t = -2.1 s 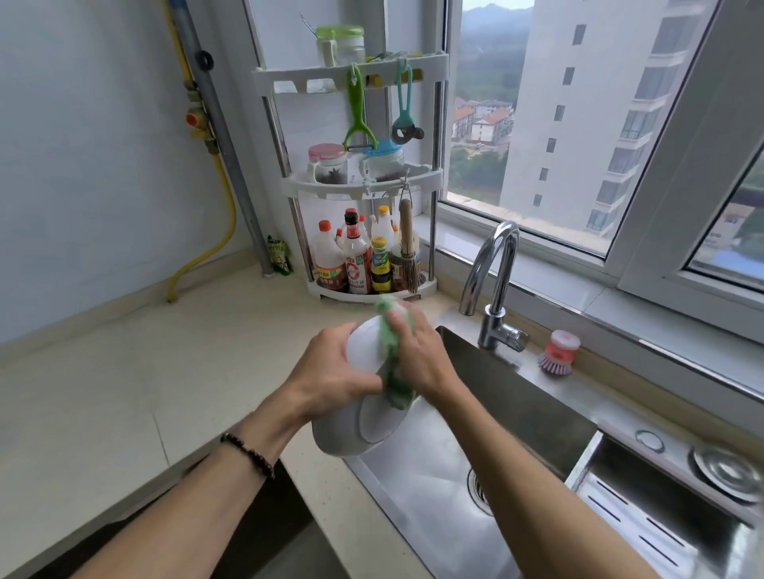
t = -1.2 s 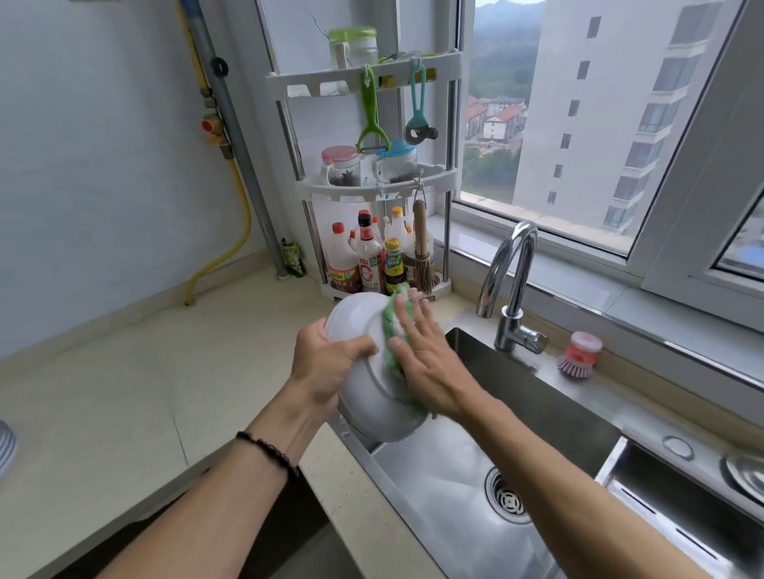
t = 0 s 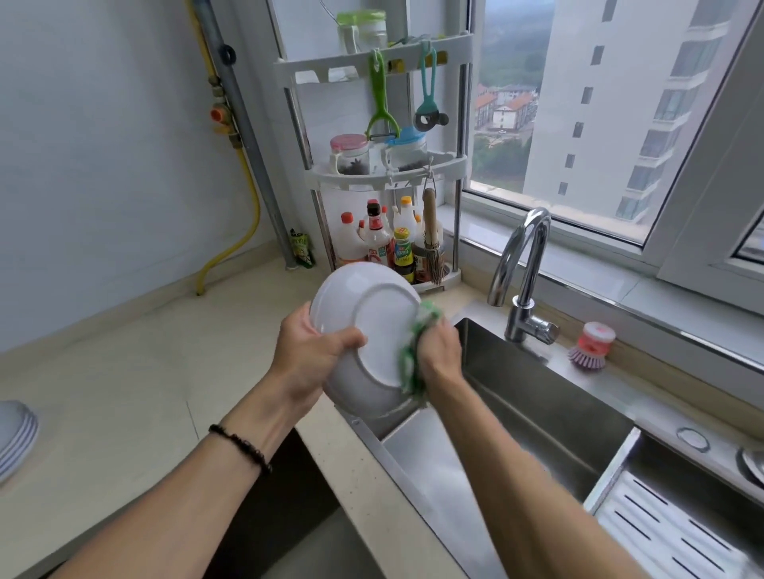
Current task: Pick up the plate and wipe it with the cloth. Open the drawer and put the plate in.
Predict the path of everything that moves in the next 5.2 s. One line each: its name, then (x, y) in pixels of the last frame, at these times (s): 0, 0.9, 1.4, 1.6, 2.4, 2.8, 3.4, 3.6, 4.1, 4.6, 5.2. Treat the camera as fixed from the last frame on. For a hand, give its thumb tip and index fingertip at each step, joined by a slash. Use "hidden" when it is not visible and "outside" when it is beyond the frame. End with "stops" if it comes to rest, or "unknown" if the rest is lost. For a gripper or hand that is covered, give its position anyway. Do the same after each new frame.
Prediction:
white plate with blue flowers: (368, 339) (208, 464) outside outside outside outside outside outside outside outside hidden
green and white striped cloth: (418, 346) (209, 400) outside outside outside outside outside outside outside outside (137, 560)
left hand: (369, 337)/(345, 306) (214, 449)/(213, 406) outside outside outside outside outside outside outside outside (129, 566)/(125, 568)
right hand: (432, 305)/(409, 323) (189, 386)/(185, 356) outside outside outside outside outside outside outside outside (148, 560)/(154, 529)

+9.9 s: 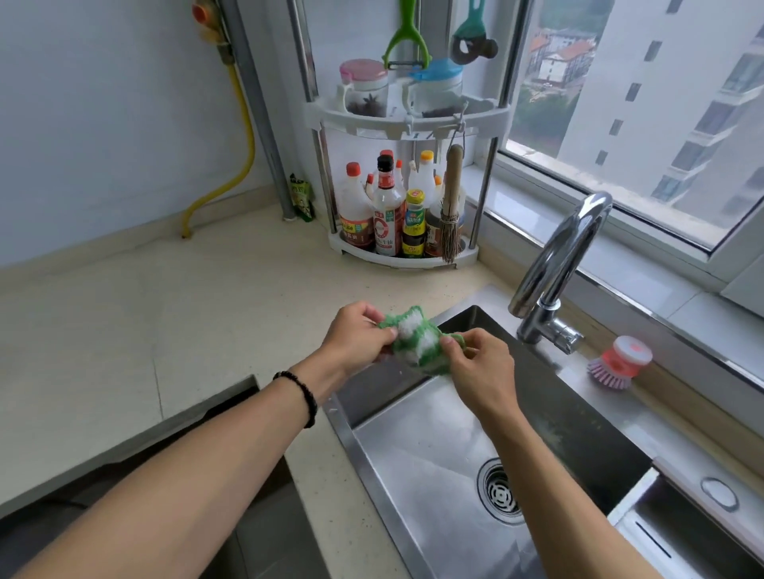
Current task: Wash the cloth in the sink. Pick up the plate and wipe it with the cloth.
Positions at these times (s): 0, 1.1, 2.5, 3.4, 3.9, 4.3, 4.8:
green and white striped cloth: (417, 339) (45, 345) (5, 373) (255, 419) (427, 507) (439, 513) (432, 361)
white plate with red flowers: hidden outside outside (139, 340) (397, 406) (433, 403) (420, 416)
left hand: (393, 329)/(386, 324) outside outside (148, 326)/(161, 306) (377, 352)/(381, 336) (406, 365)/(410, 331) (389, 339)/(405, 344)
right hand: (446, 332)/(446, 343) (58, 296)/(36, 288) outside (254, 364)/(253, 376) (424, 454)/(427, 457) (443, 448)/(441, 467) (390, 375)/(393, 354)

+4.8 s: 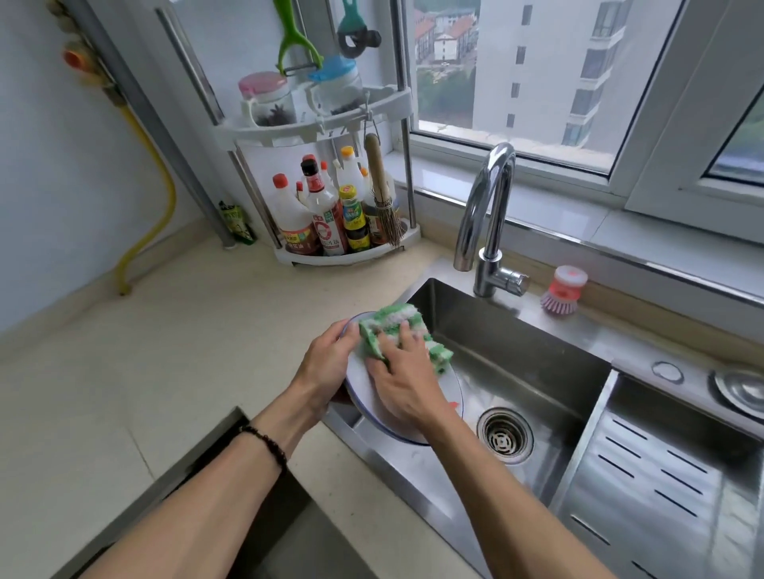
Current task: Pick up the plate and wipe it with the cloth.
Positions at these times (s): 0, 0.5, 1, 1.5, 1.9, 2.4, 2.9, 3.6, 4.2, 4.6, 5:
green and white striped cloth: (402, 334) (359, 353) (371, 348) (364, 360) (367, 367) (394, 350) (361, 369) (380, 333) (390, 349) (369, 363) (388, 337)
white plate with red flowers: (400, 380) (382, 386) (405, 378) (385, 348) (371, 329) (361, 330) (356, 341) (362, 310) (357, 324) (353, 328) (373, 308)
left hand: (357, 325)/(373, 326) (335, 311)/(360, 317) (348, 313)/(373, 323) (341, 291)/(346, 281) (313, 277)/(314, 263) (302, 279)/(313, 268) (300, 283)/(318, 282) (347, 313)/(319, 289) (314, 289)/(321, 265) (304, 289)/(320, 280) (343, 300)/(332, 290)
right hand: (367, 359)/(365, 340) (349, 374)/(335, 339) (349, 370)/(347, 331) (344, 398)/(348, 344) (329, 447)/(337, 349) (371, 417)/(369, 331) (358, 436)/(344, 353) (379, 362)/(369, 344) (367, 414)/(366, 343) (360, 432)/(345, 359) (396, 369)/(388, 345)

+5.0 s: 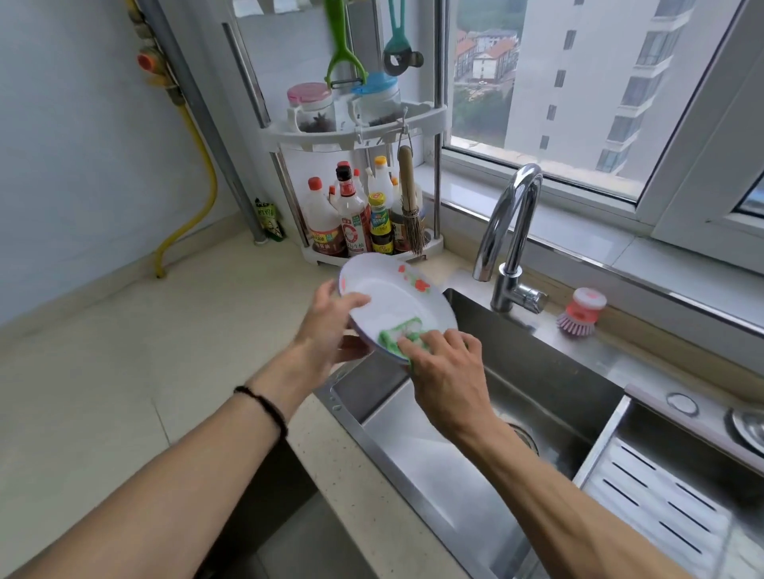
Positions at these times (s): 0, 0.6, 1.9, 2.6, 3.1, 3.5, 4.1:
green and white striped cloth: (405, 338) (387, 345) (364, 349) (386, 331) (416, 362) (420, 359) (406, 320)
white plate with red flowers: (395, 306) (380, 310) (407, 375) (404, 373) (390, 330) (386, 343) (389, 370)
left hand: (366, 297)/(357, 287) (331, 275)/(331, 253) (359, 311)/(384, 326) (355, 312)/(380, 320) (345, 290)/(358, 301) (368, 376)/(379, 364) (420, 357)/(408, 315)
right hand: (409, 369)/(404, 345) (387, 352)/(369, 342) (369, 367)/(357, 328) (393, 350)/(380, 317) (432, 378)/(418, 365) (426, 368)/(418, 349) (404, 301)/(398, 278)

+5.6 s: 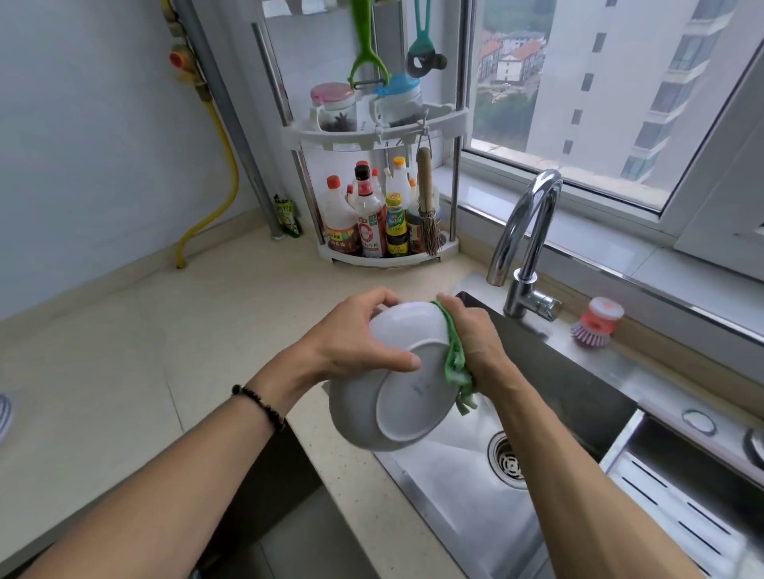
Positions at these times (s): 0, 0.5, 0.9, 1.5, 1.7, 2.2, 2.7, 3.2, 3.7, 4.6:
green and white striped cloth: (457, 358) (417, 315) (404, 321) (424, 346) (391, 309) (428, 329) (462, 345) (415, 334) (433, 352) (407, 329)
white plate with red flowers: (395, 376) (388, 362) (376, 354) (381, 376) (370, 369) (387, 346) (399, 354) (374, 370) (380, 352) (375, 359)
left hand: (418, 364)/(409, 317) (424, 355)/(408, 311) (411, 352)/(396, 314) (390, 380)/(393, 332) (400, 367)/(395, 329) (405, 353)/(394, 306) (407, 369)/(397, 309) (401, 374)/(399, 330) (391, 364)/(378, 311) (388, 337)/(369, 304)
right hand: (436, 290)/(428, 333) (411, 277)/(399, 280) (399, 277)/(395, 273) (404, 281)/(414, 315) (387, 294)/(381, 288) (435, 276)/(409, 282) (454, 290)/(436, 321) (420, 292)/(398, 299) (434, 297)/(407, 324) (400, 308)/(414, 273)

